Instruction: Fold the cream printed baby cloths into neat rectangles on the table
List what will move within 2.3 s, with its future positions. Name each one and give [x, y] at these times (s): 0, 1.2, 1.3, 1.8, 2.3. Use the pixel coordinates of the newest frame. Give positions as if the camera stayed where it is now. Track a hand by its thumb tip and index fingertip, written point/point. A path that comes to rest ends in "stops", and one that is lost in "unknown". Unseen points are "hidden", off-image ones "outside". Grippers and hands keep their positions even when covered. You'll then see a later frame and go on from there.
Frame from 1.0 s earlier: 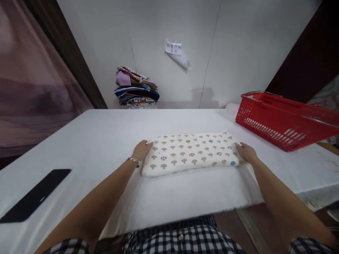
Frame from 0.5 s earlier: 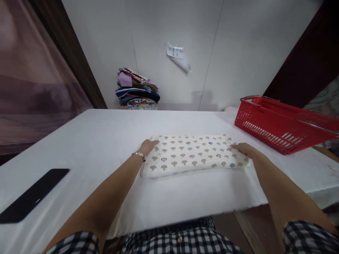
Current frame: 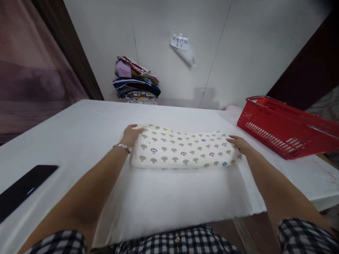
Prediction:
cream mushroom-print baby cloth: [184, 149] [177, 145] [178, 146] [183, 148] [185, 147]
left hand: [144, 131]/[138, 128] [154, 164]/[165, 155] [157, 165]/[164, 154] [160, 167]/[159, 154] [132, 151]/[132, 147]
right hand: [225, 139]/[226, 136] [219, 151]/[223, 146] [220, 150]/[223, 146] [180, 167]/[177, 153] [181, 166]/[178, 154]

